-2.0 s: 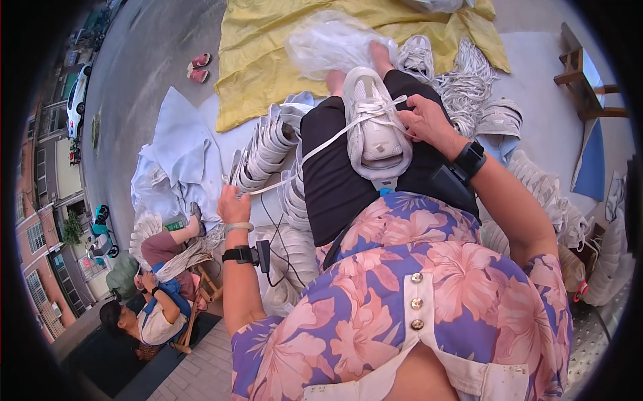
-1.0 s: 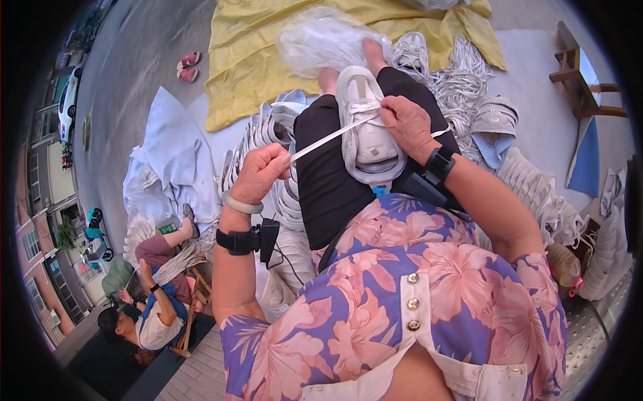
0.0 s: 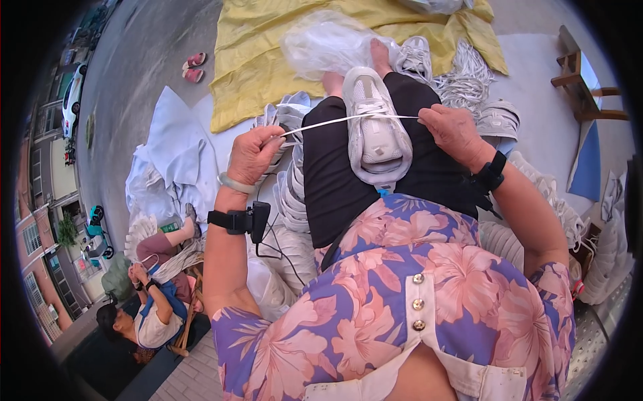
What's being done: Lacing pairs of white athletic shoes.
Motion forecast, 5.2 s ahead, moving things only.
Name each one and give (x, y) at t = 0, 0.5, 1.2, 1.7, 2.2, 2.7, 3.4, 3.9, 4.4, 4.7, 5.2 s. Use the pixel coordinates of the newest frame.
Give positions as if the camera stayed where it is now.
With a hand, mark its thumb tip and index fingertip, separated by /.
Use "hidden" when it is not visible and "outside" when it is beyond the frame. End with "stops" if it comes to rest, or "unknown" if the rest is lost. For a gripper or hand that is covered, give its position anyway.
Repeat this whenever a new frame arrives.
white shoelace: (372, 113) (375, 114) (374, 114) (372, 109) (374, 109) (372, 109) (375, 110) (375, 108) (365, 109) (357, 111) (381, 113)
left hand: (282, 138)/(281, 133) (228, 199)/(226, 202) (280, 179)/(284, 191) (336, 96)/(342, 103) (340, 113)/(340, 115) (347, 118)/(346, 114) (350, 116)/(350, 112) (356, 119)/(342, 122) (358, 132)/(354, 121) (353, 127)/(357, 116) (361, 133)/(359, 122)
right hand: (426, 124)/(427, 122) (510, 128)/(509, 123) (492, 152)/(490, 164) (393, 96)/(385, 98) (401, 106)/(400, 107) (396, 109)/(397, 106) (402, 116)/(406, 111) (402, 113)/(406, 113) (371, 127)/(372, 123) (362, 125)/(364, 122) (522, 185)/(526, 187)

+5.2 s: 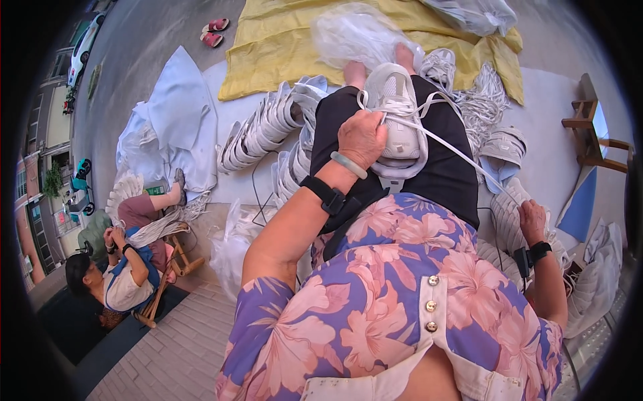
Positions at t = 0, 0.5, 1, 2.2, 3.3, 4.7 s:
white shoelace: (401, 112) (396, 111) (394, 110) (415, 111) (394, 113) (400, 116)
left hand: (381, 127)/(380, 116) (362, 106)/(364, 98) (362, 105)/(362, 105) (404, 119)/(403, 115) (221, 171)/(218, 169) (343, 123)/(332, 127)
right hand: (519, 207)/(523, 210) (474, 175)/(475, 166) (428, 144)/(428, 133) (410, 142)/(417, 122) (420, 141)/(420, 120) (450, 142)/(455, 139)

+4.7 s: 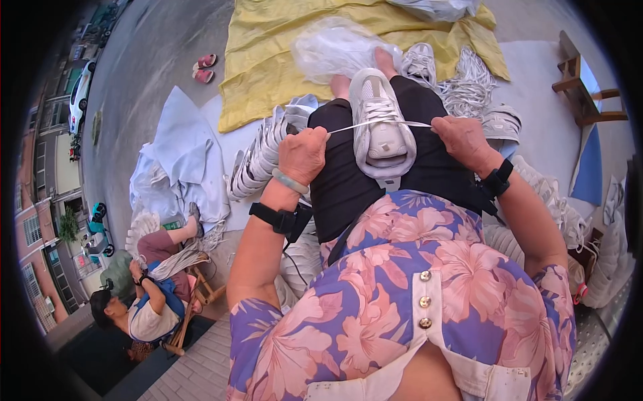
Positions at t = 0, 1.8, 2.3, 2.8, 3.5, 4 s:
left hand: (327, 135)/(318, 141) (255, 184)/(251, 190) (371, 119)/(374, 125) (369, 127)/(375, 134) (350, 120)/(356, 130) (351, 124)/(351, 129)
right hand: (435, 133)/(439, 128) (545, 146)/(546, 146) (434, 140)/(435, 143) (412, 107)/(414, 113) (407, 124)/(406, 127) (403, 113)/(405, 118)

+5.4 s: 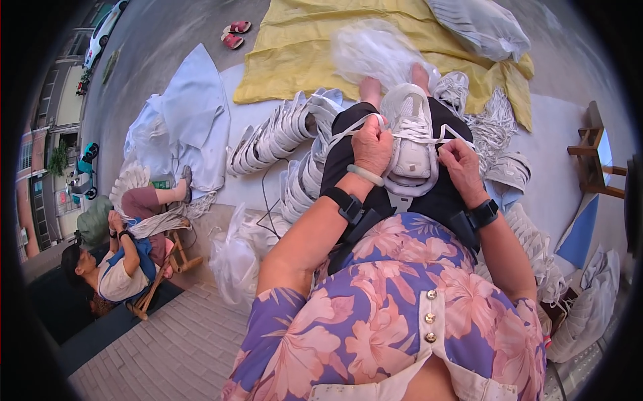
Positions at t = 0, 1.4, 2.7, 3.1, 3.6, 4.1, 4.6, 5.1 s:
white shoelace: (412, 133) (363, 128) (411, 137) (423, 140) (411, 136) (417, 137) (429, 130) (447, 144)
left hand: (388, 131)/(386, 125) (417, 145)/(409, 140) (377, 134)/(378, 122) (405, 136)/(403, 132) (382, 124)/(381, 120) (389, 135)/(390, 131) (419, 143)/(417, 139) (412, 153)/(411, 146)
right hand: (442, 151)/(444, 155) (411, 137)/(411, 134) (463, 185)/(465, 174) (443, 176)/(445, 156) (442, 162)/(445, 167) (455, 186)/(463, 184) (426, 157)/(432, 147) (417, 158)/(417, 150)

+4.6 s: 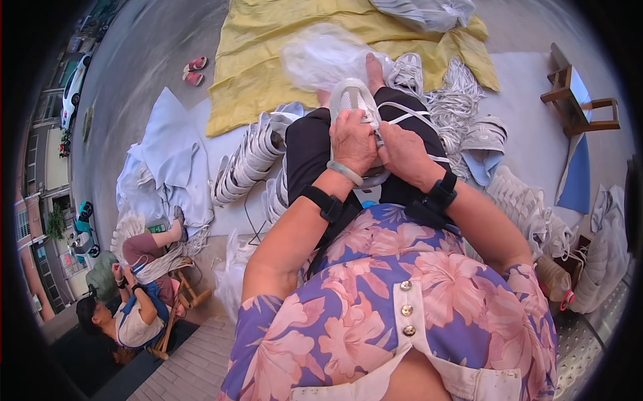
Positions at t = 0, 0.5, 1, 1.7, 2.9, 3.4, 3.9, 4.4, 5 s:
white athletic shoe: (360, 130) (361, 138) (367, 136) (365, 138) (365, 138) (364, 138) (363, 144) (360, 140) (362, 138)
white shoelace: (380, 120) (403, 129) (366, 131) (366, 134) (365, 131) (362, 138) (352, 128) (375, 136) (388, 140)
left hand: (373, 136)/(371, 132) (370, 147)/(368, 141) (275, 164)/(273, 165) (341, 147)/(335, 141) (347, 159)/(343, 162) (317, 175)/(316, 183) (333, 120)/(338, 108) (334, 133)/(335, 129) (384, 146)/(383, 143)
right hand: (382, 148)/(386, 136) (376, 151)/(375, 143) (387, 156)/(401, 127) (389, 159)/(399, 129) (389, 143)/(392, 136) (387, 142)/(389, 139) (366, 136)/(360, 129) (537, 82)/(520, 67) (535, 119)/(525, 107)

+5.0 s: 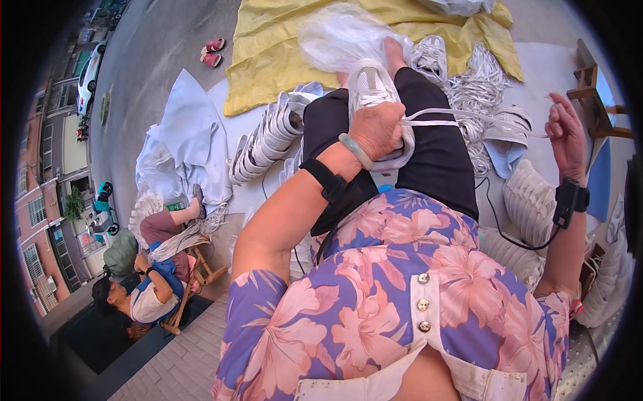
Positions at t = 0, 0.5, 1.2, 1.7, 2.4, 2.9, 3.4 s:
white athletic shoe: (379, 114) (379, 116) (377, 112) (380, 117) (358, 129) stops
white shoelace: (407, 118) (383, 116) (401, 111) (405, 109) (397, 109) (346, 128) (364, 122)
left hand: (402, 124)/(402, 120) (452, 205)/(460, 200) (390, 135)/(398, 125) (406, 106)/(397, 125) (409, 71)/(400, 84) (145, 53)/(157, 60) (117, 93)/(126, 88)
right hand: (562, 111)/(553, 97) (408, 131)/(411, 141) (437, 115)/(435, 109) (440, 132)/(430, 117) (537, 95)/(526, 82) unknown

